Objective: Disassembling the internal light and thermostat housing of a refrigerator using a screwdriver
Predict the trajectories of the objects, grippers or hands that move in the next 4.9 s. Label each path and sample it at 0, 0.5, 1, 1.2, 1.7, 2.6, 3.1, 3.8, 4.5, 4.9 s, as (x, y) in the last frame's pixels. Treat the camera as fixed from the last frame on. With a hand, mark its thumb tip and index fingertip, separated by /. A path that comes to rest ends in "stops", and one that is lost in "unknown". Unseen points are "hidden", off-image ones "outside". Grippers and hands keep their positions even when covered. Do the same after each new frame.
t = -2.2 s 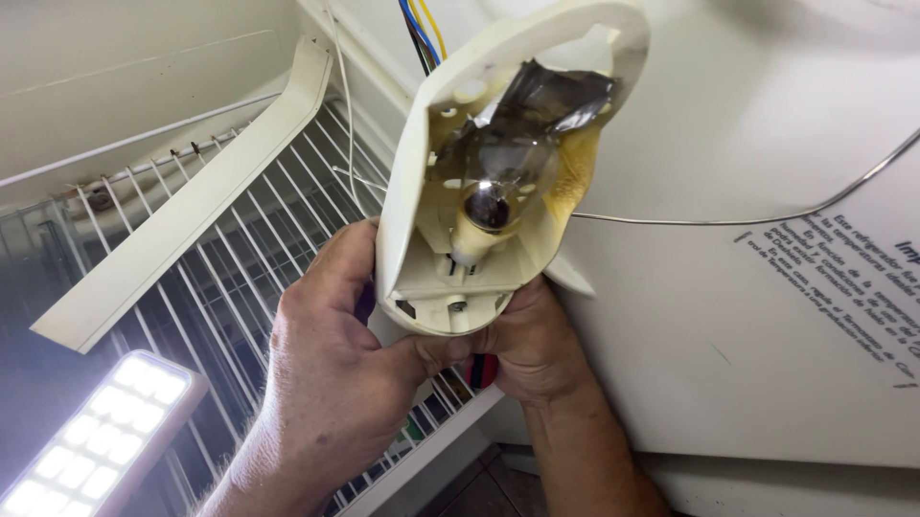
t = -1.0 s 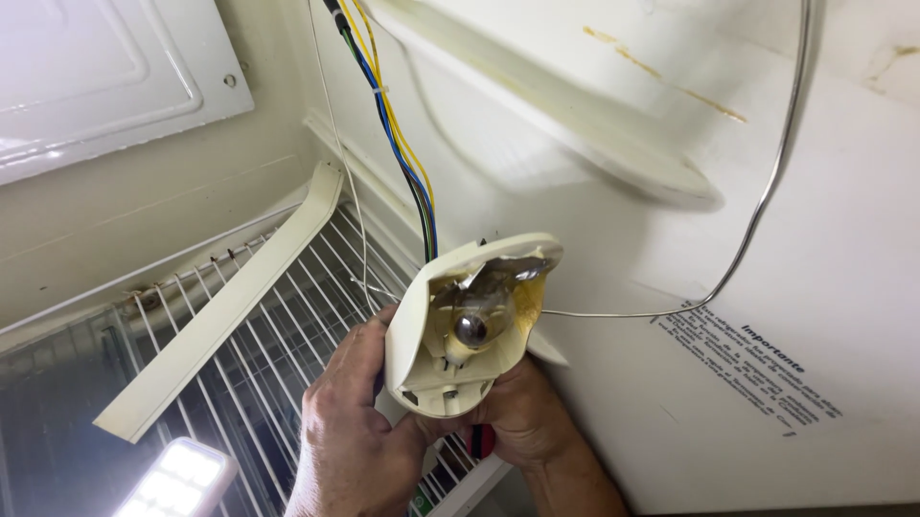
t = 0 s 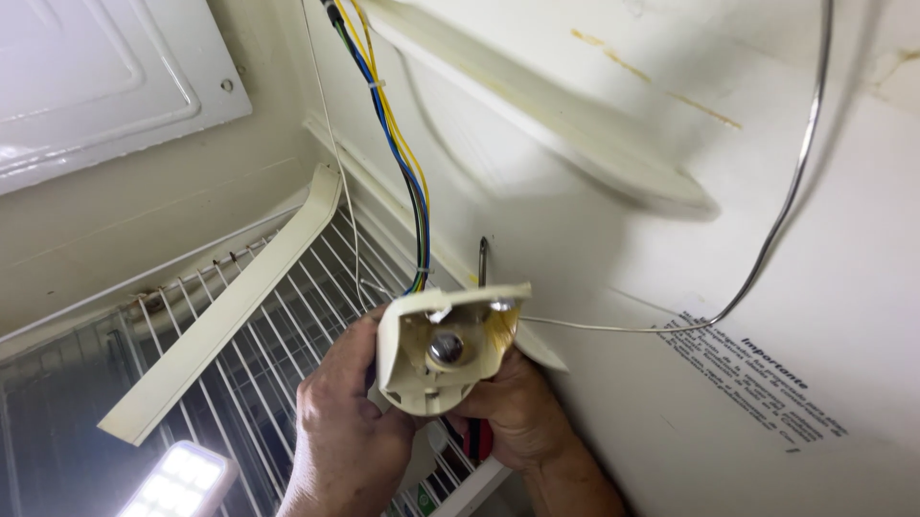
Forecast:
cream plastic light and thermostat housing: (443, 349) (443, 304) (461, 300) (465, 298) (462, 325) (424, 347) (407, 340) (443, 327) (466, 345) (472, 323)
red and black handled screwdriver: (477, 424) (478, 424) (476, 428) (478, 430) (478, 414) (483, 400) (484, 362) (484, 423) (485, 428) (477, 427)
left hand: (423, 381)/(406, 316) (445, 398)/(412, 330) (427, 384)/(383, 295) (434, 390)/(396, 318) (431, 391)/(406, 339) (436, 373)/(424, 327) (447, 389)/(432, 354) (439, 390)/(352, 295) (437, 390)/(398, 320) (438, 390)/(390, 321)
right hand: (439, 399)/(448, 347) (443, 399)/(453, 344) (447, 400)/(446, 370) (452, 400)/(446, 367) (486, 380)/(449, 359) (490, 381)/(455, 350) (477, 383)/(452, 340) (482, 390)/(451, 364) (499, 399)/(461, 372) (494, 389)/(455, 374)

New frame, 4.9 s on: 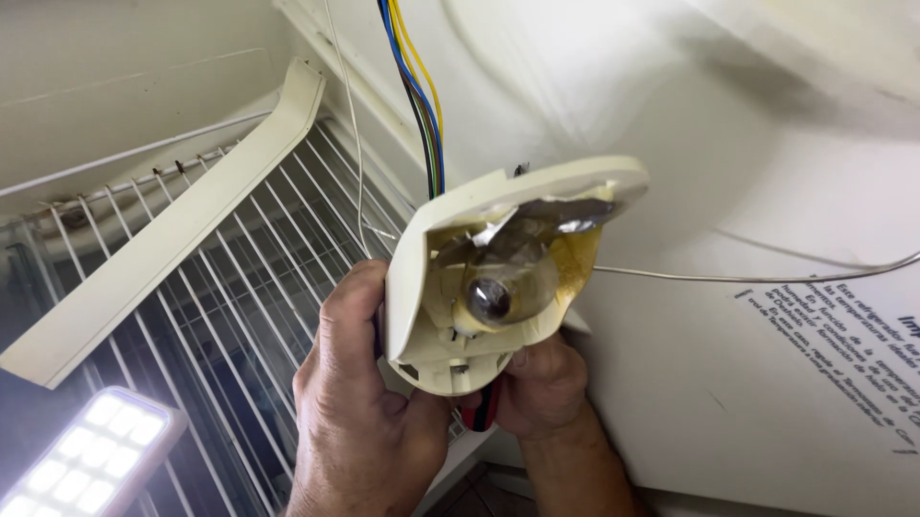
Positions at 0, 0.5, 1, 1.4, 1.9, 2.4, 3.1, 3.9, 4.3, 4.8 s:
cream plastic light and thermostat housing: (489, 280) (446, 261) (444, 255) (450, 279) (451, 268) (443, 263) (432, 224) (375, 199) (327, 228) (263, 223)
red and black handled screwdriver: (483, 402) (481, 394) (480, 398) (479, 401) (483, 401) (488, 406) (487, 372) (483, 321) (462, 327) (478, 344)
left hand: (444, 358)/(391, 270) (435, 365)/(372, 252) (442, 366)/(376, 255) (448, 373)/(381, 250) (459, 364)/(383, 251) (448, 372)/(393, 251) (470, 379)/(374, 242) (444, 350)/(346, 265) (425, 324)/(318, 247) (285, 274)/(269, 225)
right hand: (508, 361)/(458, 338) (499, 354)/(450, 327) (494, 357)/(451, 313) (489, 362)/(453, 302) (489, 359)/(450, 305) (493, 360)/(457, 320) (487, 341)/(455, 283) (460, 312)/(445, 265) (423, 342)/(412, 279) (439, 378)/(416, 299)

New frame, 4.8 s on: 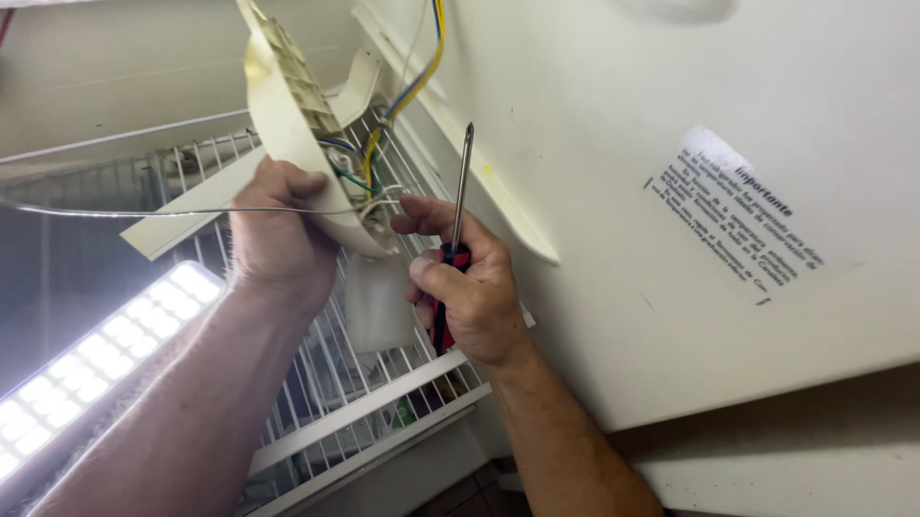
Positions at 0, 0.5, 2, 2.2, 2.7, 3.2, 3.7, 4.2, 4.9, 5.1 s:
cream plastic light and thermostat housing: (309, 144) (322, 141) (339, 130) (335, 120) (334, 119) (336, 111) (312, 91) (333, 93) stops
red and black handled screwdriver: (454, 247) (454, 242) (433, 173) (424, 171) (445, 183) (453, 182) (461, 185) (477, 186) (483, 215) (481, 221)
metal and white thermostat with capillary tube: (352, 184) (331, 167) (349, 166) (351, 158) (356, 167) (356, 169) (360, 174) (369, 173) stops
left hand: (318, 183)/(314, 150) (290, 162)/(312, 134) (303, 173)/(345, 139) (326, 164)/(342, 137) (343, 186)/(336, 128) (345, 196)/(350, 137) (342, 182)/(339, 119) (342, 172)/(323, 138) (340, 168)/(300, 115) (340, 156)/(306, 102)
right hand: (418, 267)/(408, 203) (413, 252)/(404, 221) (376, 177)/(393, 171) (365, 182)/(390, 164) (363, 198)/(413, 175) (379, 192)/(419, 182) (391, 194)/(422, 182) (401, 186)/(434, 181) (403, 196)/(444, 193) (400, 203)/(439, 200)

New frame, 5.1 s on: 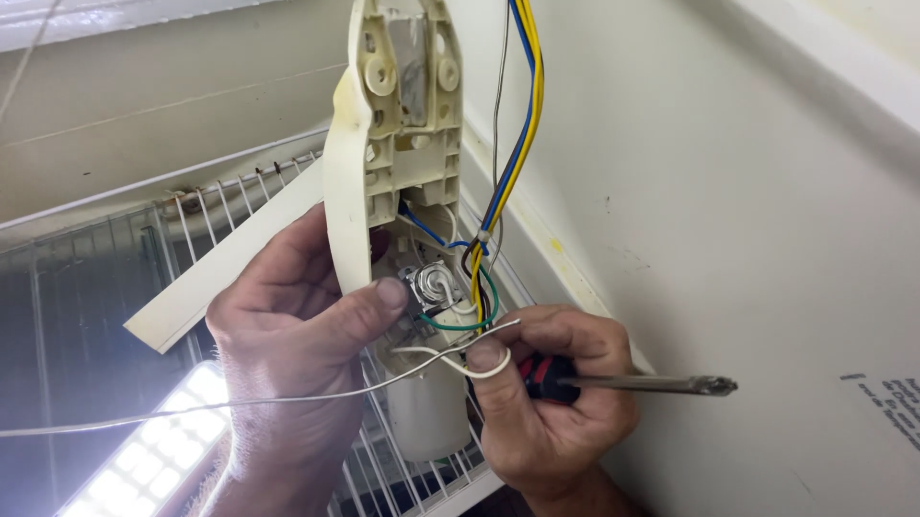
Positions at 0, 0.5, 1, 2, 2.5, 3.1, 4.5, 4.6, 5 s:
cream plastic light and thermostat housing: (395, 194) (403, 192) (409, 224) (408, 242) (423, 222) (392, 197) (392, 219) (393, 218) (393, 240)
red and black handled screwdriver: (597, 381) (567, 364) (593, 356) (616, 399) (620, 400) (601, 407) (582, 426) (577, 429) (610, 425)
metal and white thermostat with capillary tube: (443, 302) (440, 295) (456, 311) (459, 312) (459, 304) (452, 305) (436, 319) stops
left hand: (409, 292)/(354, 200) (404, 277)/(361, 192) (416, 271)/(382, 203) (416, 298)/(374, 214) (425, 318)/(383, 225) (398, 306)/(332, 206) (377, 310)/(300, 197) (377, 309)/(302, 197) (393, 298)/(328, 220)
right hand: (486, 347)/(532, 336) (472, 345)/(475, 323) (481, 352)/(503, 309) (490, 361)/(520, 340) (491, 355)/(513, 344) (487, 365)/(501, 354) (466, 386)/(490, 366) (466, 387)/(489, 366) (478, 379)/(494, 355)

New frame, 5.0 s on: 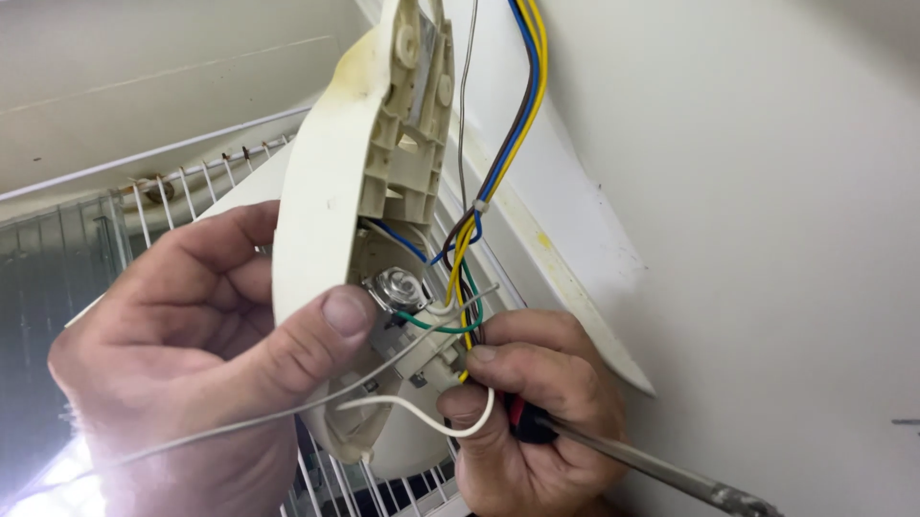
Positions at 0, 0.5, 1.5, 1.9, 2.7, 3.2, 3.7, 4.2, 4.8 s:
cream plastic light and thermostat housing: (359, 230) (369, 234) (358, 201) (366, 198) (365, 231) (353, 218) (370, 204) stops
red and black handled screwdriver: (611, 451) (595, 455) (542, 401) (429, 451) (460, 432) (455, 419) (466, 442) (462, 437) (448, 421)
metal and white thermostat with capillary tube: (414, 327) (404, 338) (392, 307) (399, 311) (406, 322) (405, 327) (406, 333) (402, 327) (405, 316)
left hand: (358, 297)/(289, 206) (328, 284)/(320, 210) (349, 286)/(278, 182) (351, 288)/(275, 172) (379, 292)/(296, 183) (356, 326)/(264, 177) (352, 335)/(260, 179) (341, 339)/(249, 177) (360, 325)/(254, 181)
right hand: (456, 394)/(478, 363) (441, 405)/(470, 376) (486, 437)/(509, 385) (453, 506)/(435, 438) (469, 454)/(458, 438) (477, 461)/(453, 434) (479, 475)/(460, 442) (467, 459)/(453, 429) (430, 453)/(421, 408)

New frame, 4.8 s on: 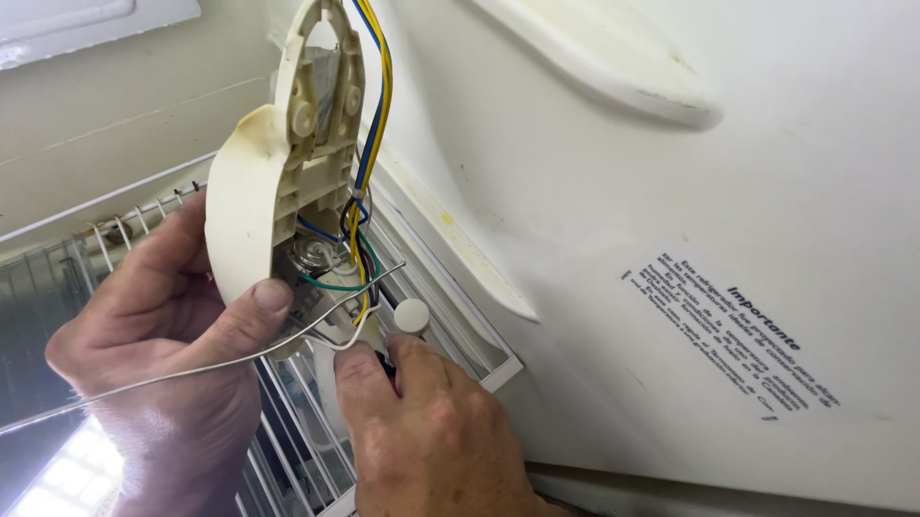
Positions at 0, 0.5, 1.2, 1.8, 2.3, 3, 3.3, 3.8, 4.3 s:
cream plastic light and thermostat housing: (285, 194) (267, 198) (276, 206) (277, 204) (287, 200) (280, 188) (287, 198) (294, 230) (300, 281)
red and black handled screwdriver: (377, 362) (402, 391) (436, 330) (433, 308) (449, 315) (455, 326) (454, 329) (461, 327) (453, 326)
metal and white thermostat with capillary tube: (326, 280) (313, 284) (319, 294) (327, 295) (335, 286) (346, 287) (351, 287) (349, 284) (355, 273)
left hand: (287, 285)/(194, 192) (270, 269)/(182, 191) (250, 262)/(220, 190) (245, 252)/(243, 196) (253, 251)/(250, 194) (251, 262)/(252, 194) (256, 255)/(256, 194) (266, 250)/(276, 210) (259, 252)/(298, 251)
right hand: (365, 388)/(353, 354) (421, 431)/(418, 374) (372, 351)/(379, 274) (354, 334)/(381, 260) (370, 318)/(414, 260) (389, 316)/(423, 277) (391, 319)/(422, 282) (372, 336)/(423, 277) (356, 325)/(419, 268)

